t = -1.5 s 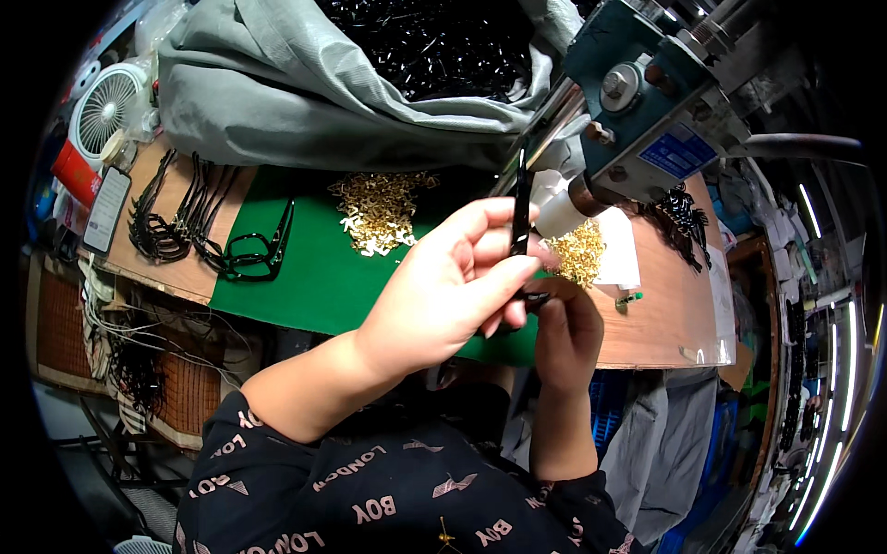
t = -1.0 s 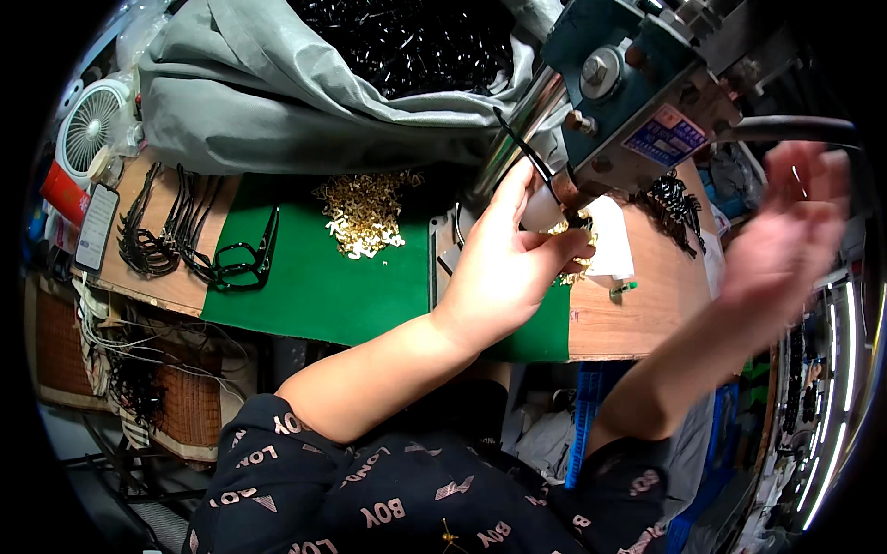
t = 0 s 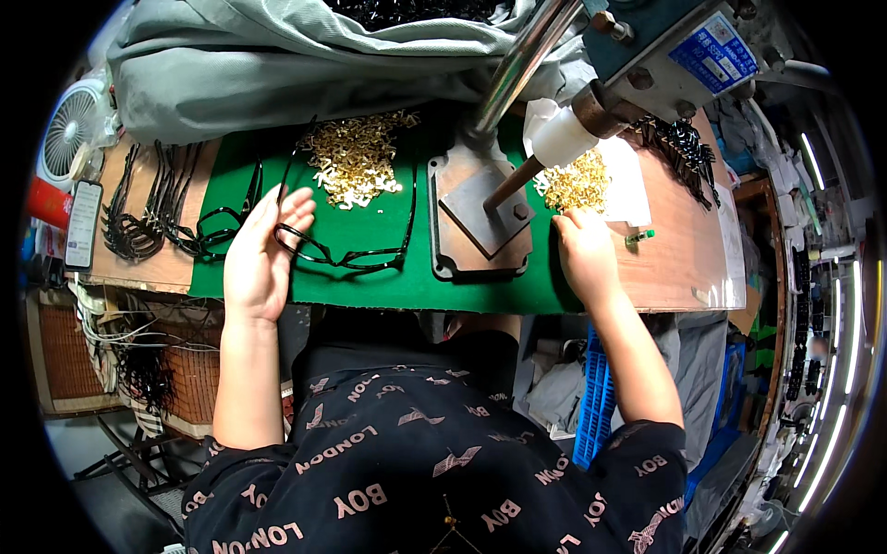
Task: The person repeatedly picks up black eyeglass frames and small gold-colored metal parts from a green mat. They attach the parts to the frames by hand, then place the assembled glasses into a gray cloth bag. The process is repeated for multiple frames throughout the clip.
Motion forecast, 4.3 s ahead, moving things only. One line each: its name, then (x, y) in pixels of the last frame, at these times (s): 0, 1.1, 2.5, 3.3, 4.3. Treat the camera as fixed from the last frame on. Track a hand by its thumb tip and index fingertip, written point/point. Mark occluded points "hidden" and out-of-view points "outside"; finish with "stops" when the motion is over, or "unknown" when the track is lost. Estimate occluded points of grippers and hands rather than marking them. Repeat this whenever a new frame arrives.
black eyeglass frame: (340, 255) (374, 269) (536, 203) (488, 208) hidden
left hand: (273, 203)/(283, 181) (437, 306)/(434, 265) (553, 232)/(536, 118) (480, 244)/(467, 135) (335, 12)/(337, 9)
right hand: (565, 236)/(557, 219) (461, 277)/(462, 265) (581, 179)/(574, 191) unknown

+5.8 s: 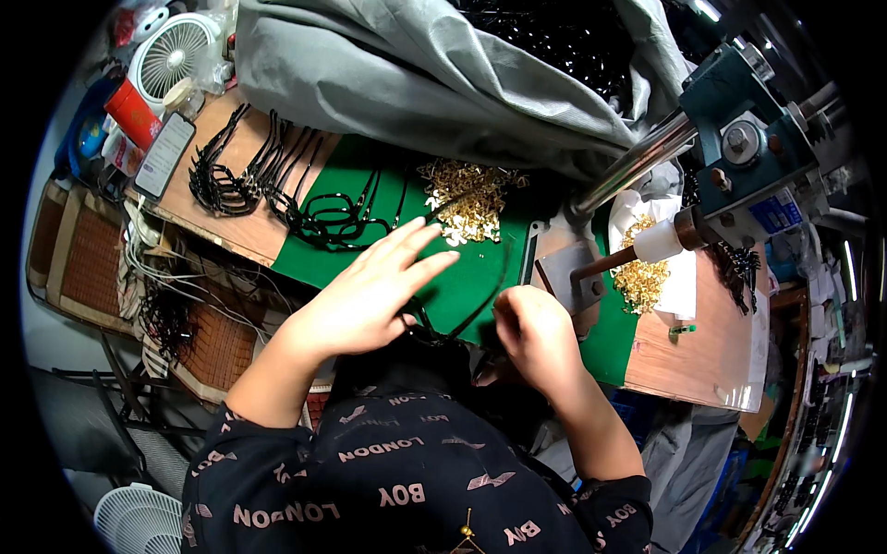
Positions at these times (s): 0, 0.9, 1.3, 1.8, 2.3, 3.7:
black eyeglass frame: (443, 312) (475, 308) (331, 329) (413, 261) (521, 276) (531, 296)
left hand: (416, 315)/(456, 259) (446, 314)/(452, 254) (247, 301)/(291, 273) (421, 309)/(445, 249) (536, 322)/(552, 258) (517, 358)/(509, 352)
right hand: (497, 314)/(500, 306) (524, 300)/(519, 288) (521, 269)/(504, 255) (472, 305)/(473, 296) (520, 322)/(536, 308) (537, 327)/(531, 286)

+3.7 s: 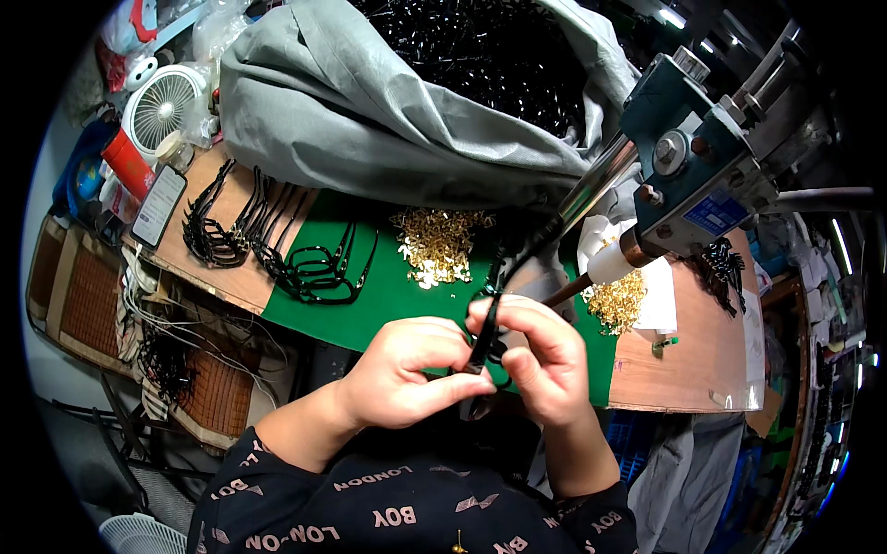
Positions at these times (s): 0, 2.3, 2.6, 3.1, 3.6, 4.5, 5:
black eyeglass frame: (488, 330) (578, 289) (449, 321) (403, 316) (451, 335) (524, 343) (605, 276)
left hand: (480, 387)/(473, 382) (544, 254)/(564, 244) (368, 256)/(394, 268) (483, 341)/(477, 293) (490, 369)/(491, 332) (540, 380)/(556, 298) (626, 287)/(622, 235)
right hand: (492, 358)/(486, 321) (796, 280)/(783, 276) (601, 340)/(607, 334) (603, 342)/(611, 344) (585, 355)/(587, 352) (553, 347)/(550, 343) unknown

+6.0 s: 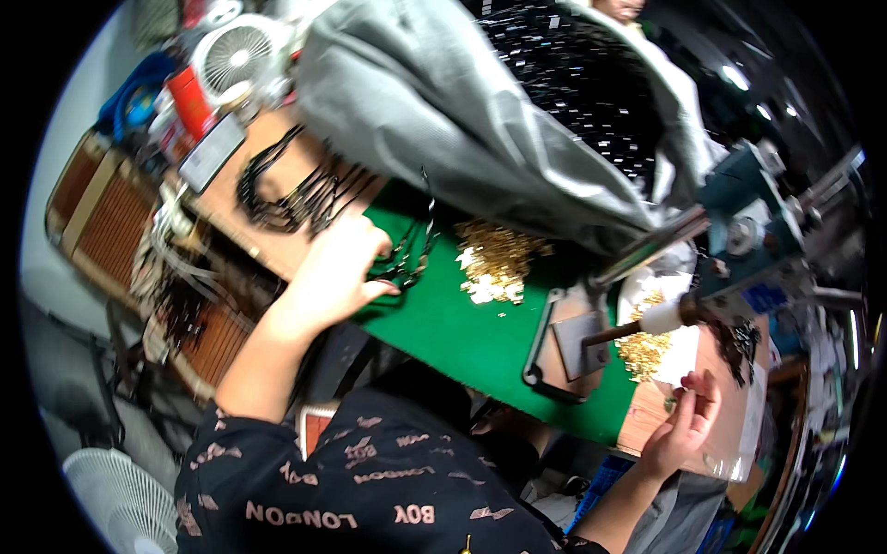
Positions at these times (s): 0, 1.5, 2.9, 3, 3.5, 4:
black eyeglass frame: (402, 263) (387, 290) stops
black eyeglass frame: hidden hidden (450, 343) (477, 349) (537, 388) (539, 392)
left hand: (393, 291)/(390, 254) (538, 52)/(578, 43) (442, 385)/(442, 264) (473, 397)/(490, 309) (523, 422)/(558, 374) (532, 423)/(565, 371)
right hand: (689, 396)/(705, 373) (601, 411)/(603, 402) (487, 338)/(489, 333) (512, 357)/(512, 349) (546, 423)/(547, 407) (559, 413)/(563, 404)

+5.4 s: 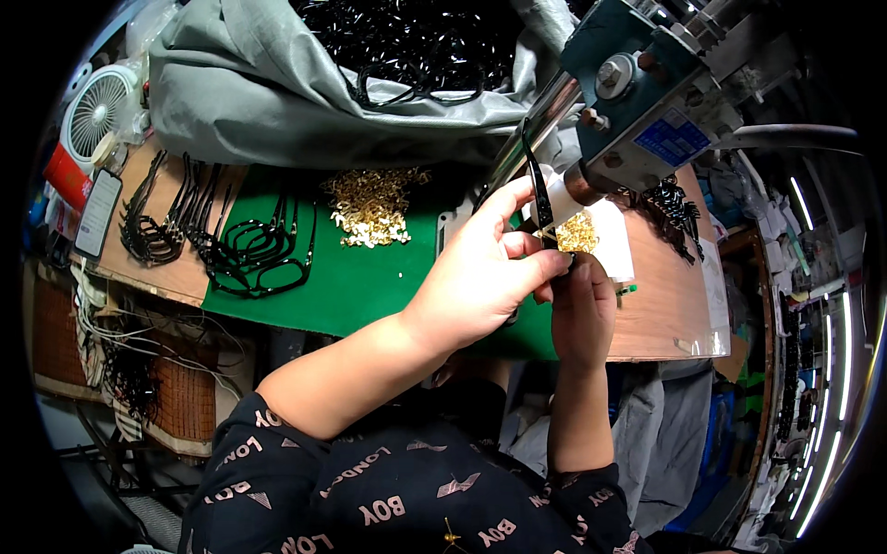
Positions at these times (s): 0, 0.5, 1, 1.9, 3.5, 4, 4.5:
black eyeglass frame: (541, 235) (557, 207) (512, 202) (350, 285) (481, 319) (560, 224) (458, 319)
metal press lever: (798, 136) (784, 143) (772, 150) (780, 132) (780, 132) hidden hidden
left hand: (567, 262)/(560, 192) (598, 223)/(596, 173) (519, 202)/(533, 169) (426, 306)/(421, 265) (498, 353)/(508, 255) (590, 235)/(574, 177) (460, 326)/(460, 237)

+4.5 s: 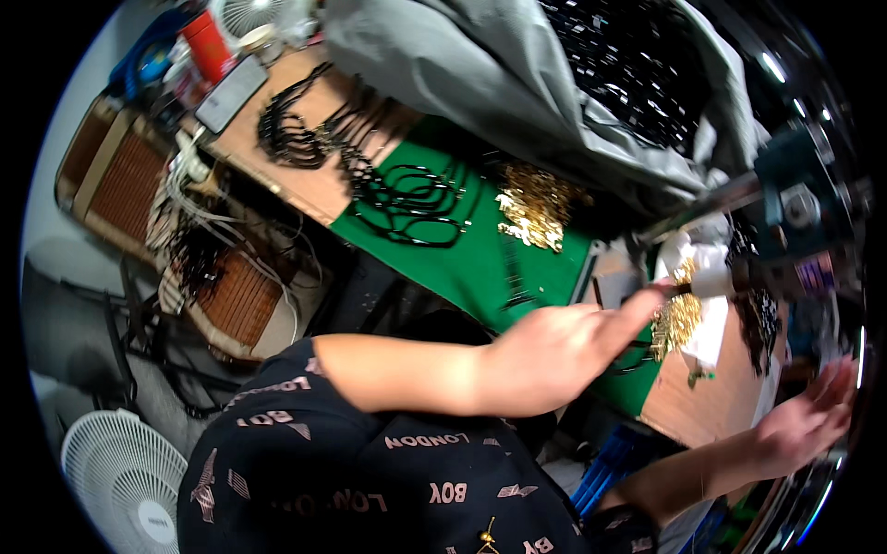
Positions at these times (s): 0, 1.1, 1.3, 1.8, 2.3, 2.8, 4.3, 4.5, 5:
black eyeglass frame: (610, 346) (303, 55) (315, 105) (308, 110) stops
black eyeglass frame: hidden hidden hidden (630, 66) (338, 113) (392, 152) (540, 259) (537, 252) (544, 256)
black eyeglass frame: (409, 186) (303, 76) (310, 128) hidden hidden hidden hidden hidden hidden
left hand: (593, 351)/(640, 275) (285, 96)/(304, 75) (298, 121)/(312, 98) (617, 48)/(606, 36) (247, 51)/(256, 9) (390, 185)/(387, 96) (563, 321)/(583, 258) (564, 317)/(583, 255) (572, 306)/(588, 242)
right hand: (822, 407)/(839, 373) (717, 357)/(721, 341) (711, 369)/(715, 355) (607, 348)/(613, 337) (554, 258)/(556, 250) (567, 238)/(569, 228) (576, 305)/(591, 296) (571, 300)/(586, 295) (576, 326)/(579, 291)

